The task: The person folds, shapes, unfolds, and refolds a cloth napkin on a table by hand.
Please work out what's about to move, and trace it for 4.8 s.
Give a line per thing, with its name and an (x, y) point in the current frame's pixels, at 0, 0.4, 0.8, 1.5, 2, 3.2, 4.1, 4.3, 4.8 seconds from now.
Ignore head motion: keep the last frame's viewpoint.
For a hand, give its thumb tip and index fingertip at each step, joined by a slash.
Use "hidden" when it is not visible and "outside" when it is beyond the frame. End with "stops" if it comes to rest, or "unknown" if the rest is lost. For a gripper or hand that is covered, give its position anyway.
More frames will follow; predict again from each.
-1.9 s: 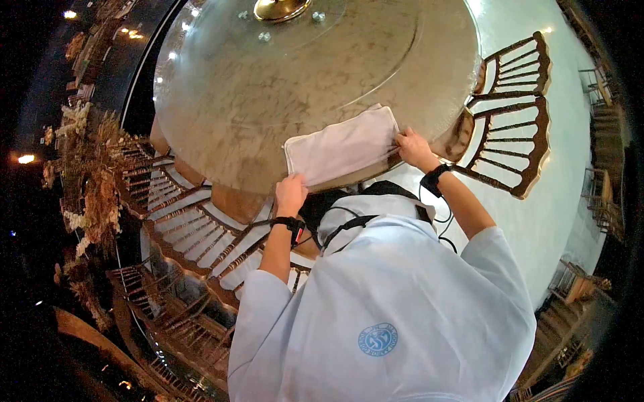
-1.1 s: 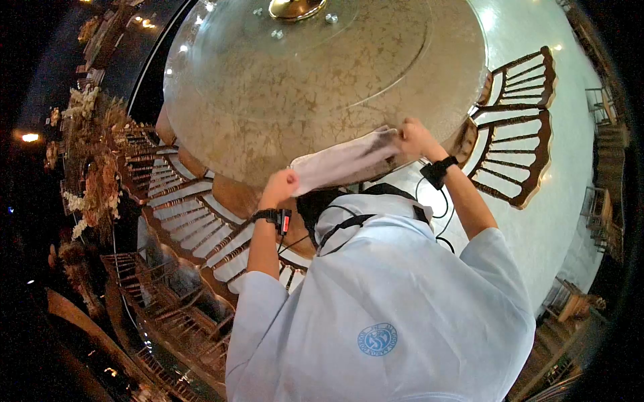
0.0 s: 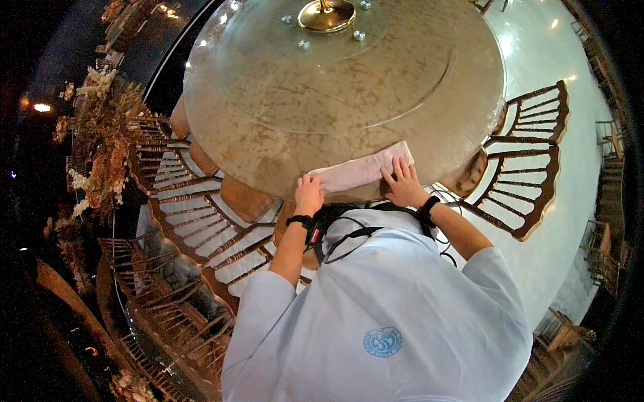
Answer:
pale pink cloth napkin: (360, 170) (358, 156) (355, 141) (351, 139) (343, 158) (342, 160) stops
left hand: (322, 192)/(319, 183) (323, 181)/(318, 172) (320, 167)/(314, 159) (316, 169)/(314, 162) (306, 181)/(299, 171) (306, 182)/(304, 188) (327, 194)/(325, 187) (335, 198)/(334, 190) (309, 191)/(297, 191)
right hand: (387, 196)/(383, 168) (381, 177)/(378, 151) (373, 162)/(373, 137) (383, 152)/(373, 136) (374, 182)/(367, 155) (380, 172)/(368, 155) stops

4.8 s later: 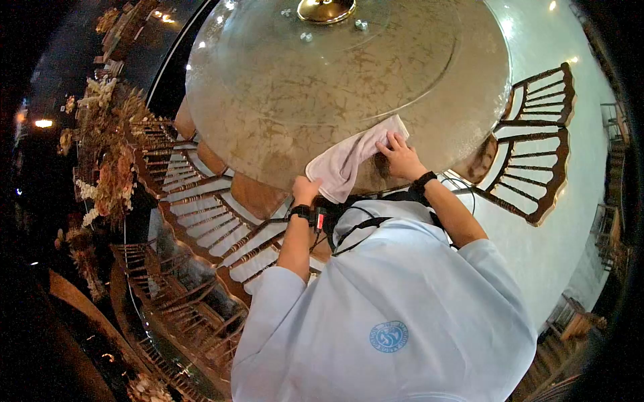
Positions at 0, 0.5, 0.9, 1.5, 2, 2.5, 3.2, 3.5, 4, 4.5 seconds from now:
pale pink cloth napkin: (351, 155) (383, 140) (380, 139) (373, 122) (368, 113) (366, 110) (363, 108) (349, 107) (314, 109) (272, 113)
left hand: (321, 184)/(309, 185) (363, 141)/(369, 140) (372, 171)/(374, 158) (363, 158)/(367, 138) (362, 148)/(364, 130) (357, 144)/(361, 129) (358, 136)/(356, 133) (343, 135)/(342, 132) (305, 135)/(304, 132) (264, 138)/(264, 135)
right hand: (393, 164)/(378, 144) (397, 156)/(385, 137) (409, 154)/(403, 142) (386, 162)/(374, 138) (382, 147)/(372, 126) (377, 146)/(371, 125) (366, 147)/(370, 125) (353, 145)/(355, 123) (317, 147)/(319, 125) (281, 147)/(278, 126)

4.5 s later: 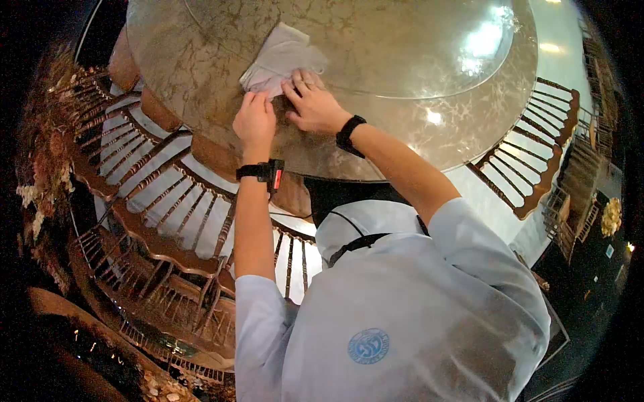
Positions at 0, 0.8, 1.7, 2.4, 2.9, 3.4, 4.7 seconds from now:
pale pink cloth napkin: (281, 62) (275, 104) (422, 126) (433, 141) (430, 150) (469, 133) (405, 136)
left hand: (268, 101)/(267, 95) (294, 142)/(292, 137) (409, 134)/(412, 117) (385, 158)/(384, 150) (392, 153)/(387, 145) (447, 149)/(434, 133) (365, 151)/(352, 126)
right hand: (291, 113)/(286, 82) (318, 137)/(308, 123) (461, 142)/(459, 132) (466, 153)/(465, 144) (463, 137)/(465, 126) (507, 130)/(505, 121) (472, 135)/(469, 121)

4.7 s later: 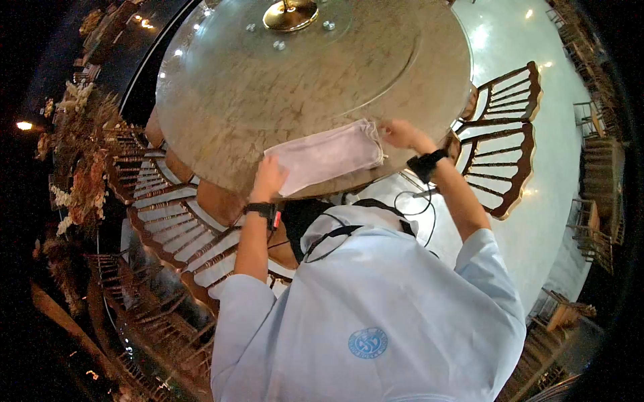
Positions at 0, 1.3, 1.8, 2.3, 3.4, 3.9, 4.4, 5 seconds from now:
pale pink cloth napkin: (324, 157) (315, 145) (309, 140) (312, 138) hidden hidden (312, 138) (323, 155)
left hand: (287, 171)/(277, 154) (309, 166)/(283, 153) (307, 153)/(281, 144) (311, 155)/(282, 144) unknown
right hand: (384, 137)/(380, 127) (326, 153)/(331, 130) stops

